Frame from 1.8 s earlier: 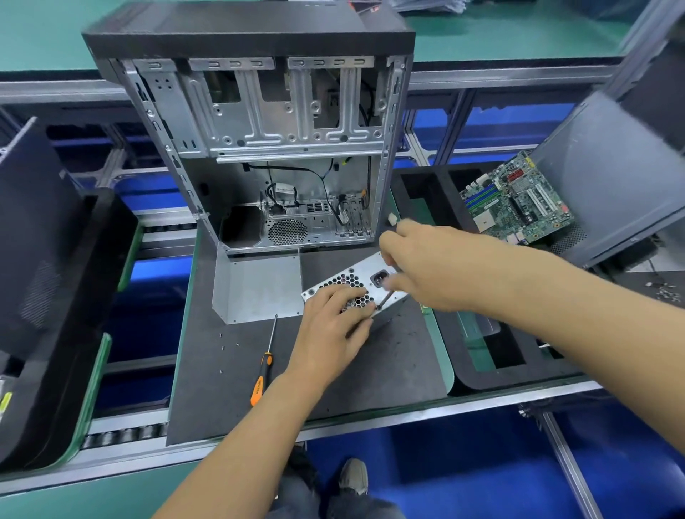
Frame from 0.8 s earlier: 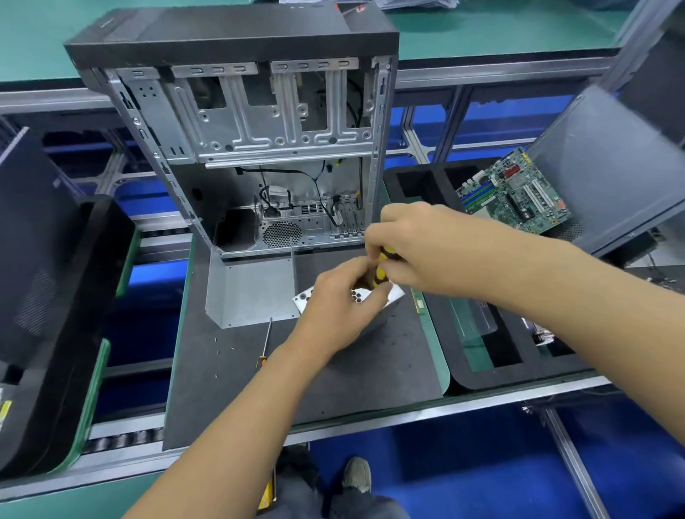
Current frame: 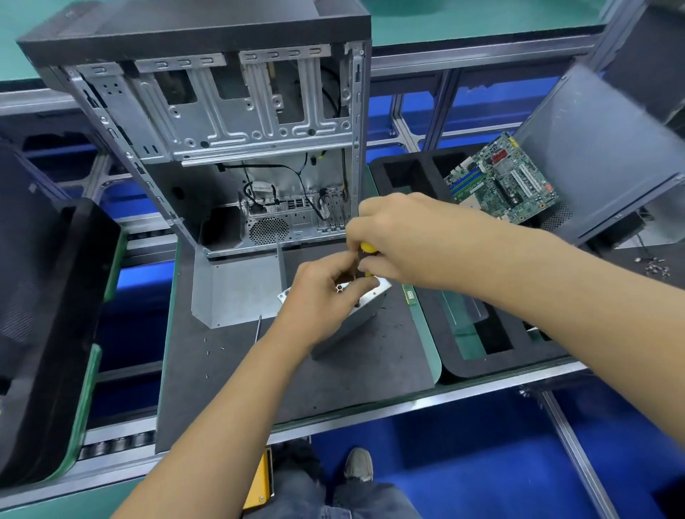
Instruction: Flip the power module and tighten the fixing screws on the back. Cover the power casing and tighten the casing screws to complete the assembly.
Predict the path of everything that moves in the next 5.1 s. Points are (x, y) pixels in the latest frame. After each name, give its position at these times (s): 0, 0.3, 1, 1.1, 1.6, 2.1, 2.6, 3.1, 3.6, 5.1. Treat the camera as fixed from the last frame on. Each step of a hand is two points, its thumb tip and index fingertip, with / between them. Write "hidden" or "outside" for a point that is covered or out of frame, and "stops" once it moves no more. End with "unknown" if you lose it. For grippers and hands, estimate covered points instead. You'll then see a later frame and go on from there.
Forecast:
yellow and black screwdriver: (368, 255) (370, 279) (364, 259) (364, 278) (446, 215) (413, 312) (392, 313) hidden hidden (394, 319)
power supply module with wires: (342, 305) (342, 302) (340, 302) (343, 298) (361, 305) (336, 322) (333, 319) (329, 323) stops
grey metal power supply cover: (238, 289) (238, 289) (238, 289) (238, 289) (238, 289) (238, 289) (238, 289) (238, 289) (217, 272) (355, 226)
left hand: (376, 280)/(366, 279) (377, 295)/(369, 277) (377, 291)/(373, 278) (373, 313)/(358, 271) (358, 343)/(336, 281) (317, 378)/(331, 329) (320, 379)/(329, 337) (179, 278)/(176, 278) (170, 302)/(182, 304) (297, 238)/(305, 248)
right hand: (360, 260)/(355, 249) (361, 242)/(395, 245) (363, 244)/(384, 242) (351, 254)/(382, 242) (476, 207)/(463, 229) (422, 320)/(418, 319) (392, 328)/(399, 320) (321, 265)/(318, 263) (257, 242)/(271, 230) (399, 222)/(392, 211)

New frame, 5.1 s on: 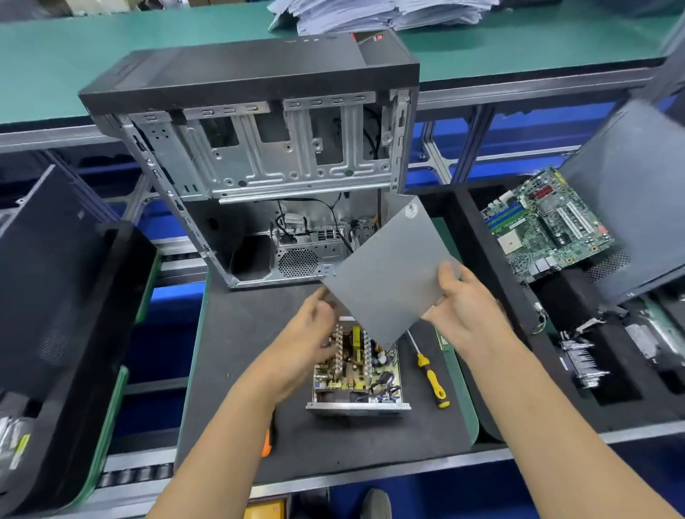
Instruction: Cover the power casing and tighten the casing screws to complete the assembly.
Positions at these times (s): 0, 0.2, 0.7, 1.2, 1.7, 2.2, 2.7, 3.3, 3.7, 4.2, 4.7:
grey metal power supply cover: (391, 273) (362, 272) (282, 303) (310, 322) (322, 338) (350, 348) (356, 349) (357, 351) (358, 355) (359, 360) (358, 362)
left hand: (330, 287)/(336, 290) (349, 301)/(321, 276) (246, 326)/(260, 318) (270, 337)/(284, 337) (286, 343)/(302, 346) (316, 348)/(311, 378) (324, 347)/(320, 374) (326, 348)/(331, 353) (324, 349)/(326, 374) (323, 344)/(335, 359) (317, 339)/(329, 352)
right hand: (438, 268)/(430, 255) (430, 270)/(408, 270) (416, 283)/(414, 286) (396, 280)/(401, 270) (412, 278)/(416, 284) (406, 328)/(399, 324) (398, 335)/(401, 328) (397, 339)/(402, 331) (399, 336)/(397, 340) (402, 328)/(397, 335) (399, 334)/(400, 363)

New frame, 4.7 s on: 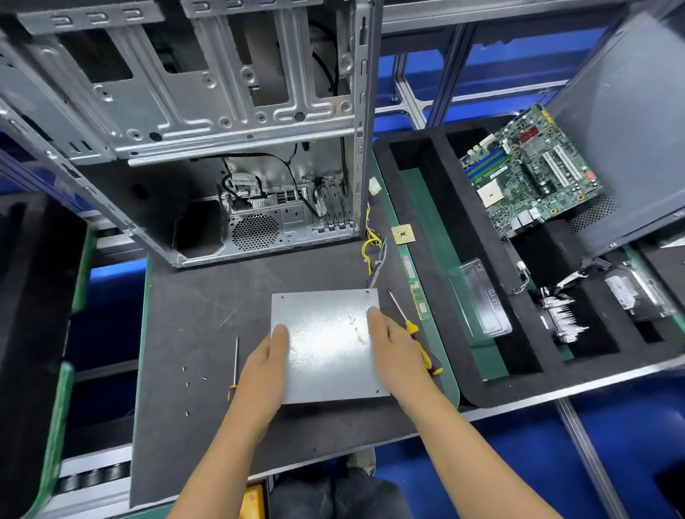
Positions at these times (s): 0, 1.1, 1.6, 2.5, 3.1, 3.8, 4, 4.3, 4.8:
grey metal power supply cover: (329, 345) (323, 346) (323, 346) (324, 349) (319, 344) (313, 348) stops
left hand: (280, 323)/(297, 333) (268, 330)/(284, 358) (270, 334)/(278, 376) (272, 335)/(280, 375) (261, 330)/(269, 374) (260, 339)/(257, 382) (259, 342)/(264, 384) (260, 341)/(261, 382) (260, 345)/(271, 384)
right hand: (374, 310)/(376, 343) (377, 304)/(381, 340) (377, 303)/(381, 339) (370, 307)/(372, 343) (379, 294)/(378, 336) (366, 300)/(361, 324) (366, 302)/(362, 328) (366, 306)/(360, 340) (365, 310)/(357, 335)

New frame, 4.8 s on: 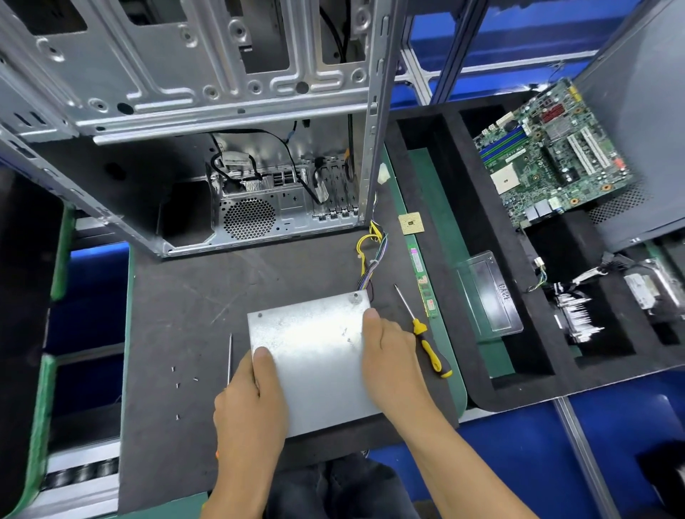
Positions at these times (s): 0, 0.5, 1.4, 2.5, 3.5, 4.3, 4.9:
left hand: (257, 350)/(269, 394) (369, 390)/(300, 284) (345, 433)/(355, 305) (329, 444)/(369, 300) (349, 441)/(364, 321) (345, 425)/(372, 314) (363, 440)/(375, 311)
right hand: (372, 312)/(363, 340) (362, 296)/(355, 298) (370, 285)/(363, 293) (364, 284)/(359, 293) (339, 264)/(351, 274) stops

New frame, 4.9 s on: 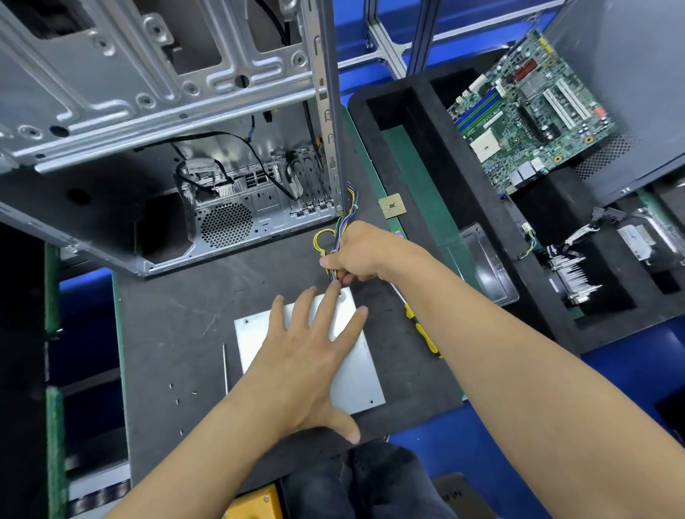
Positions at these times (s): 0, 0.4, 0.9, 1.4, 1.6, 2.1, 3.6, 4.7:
grey metal power supply cover: (310, 362) (311, 361) (304, 364) (302, 365) (302, 365) (300, 368) (293, 371) (293, 371)
small screw: (195, 393) (195, 393) (195, 393) (195, 393) (195, 393) (195, 393) hidden (240, 319)
small screw: (182, 433) (182, 433) (182, 433) (182, 433) (182, 433) (182, 433) hidden (204, 410)
left hand: (363, 433)/(361, 302) (364, 421)/(353, 299) (261, 337)/(230, 310) (274, 351)/(264, 327) (274, 349)/(264, 326) (278, 346)/(264, 326) (174, 427)/(169, 428) (203, 406)/(192, 407)
right hand: (320, 258)/(334, 272) (322, 251)/(343, 275) (335, 288)/(363, 329) (348, 323)/(326, 317) (348, 319)/(326, 316) (347, 314)/(343, 343) (165, 387)/(163, 389) (249, 314)/(246, 324)

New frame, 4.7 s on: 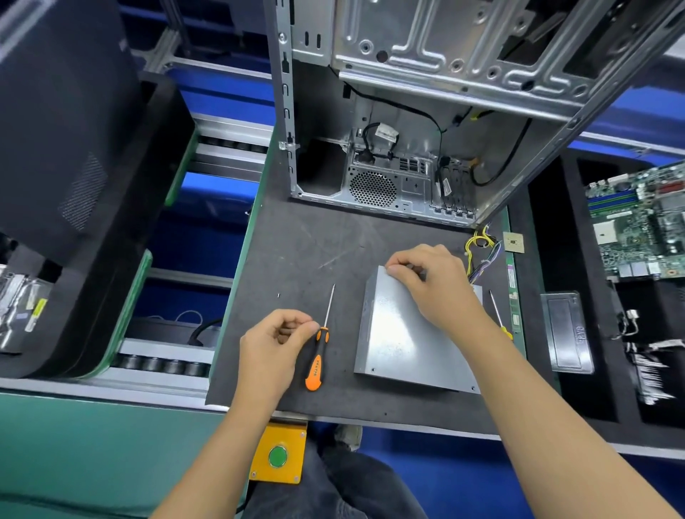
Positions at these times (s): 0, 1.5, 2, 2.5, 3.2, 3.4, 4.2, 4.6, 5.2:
small screw: (318, 326) (373, 346) (372, 370) stops
left hand: (313, 324)/(311, 319) (368, 340)/(378, 352) (359, 369)/(361, 353) (359, 370)/(362, 356) (360, 370)/(363, 355) (359, 369)/(362, 355) (339, 372)/(340, 355) (274, 345)/(275, 331) (277, 309)/(277, 302)
right hand: (392, 267)/(386, 274) (376, 348)/(374, 348) (381, 367)/(382, 367) (374, 374)/(371, 372) (378, 370)/(373, 371) (378, 370)/(372, 370) (379, 371)/(378, 360) (378, 376)/(376, 370) (383, 366)/(380, 352)

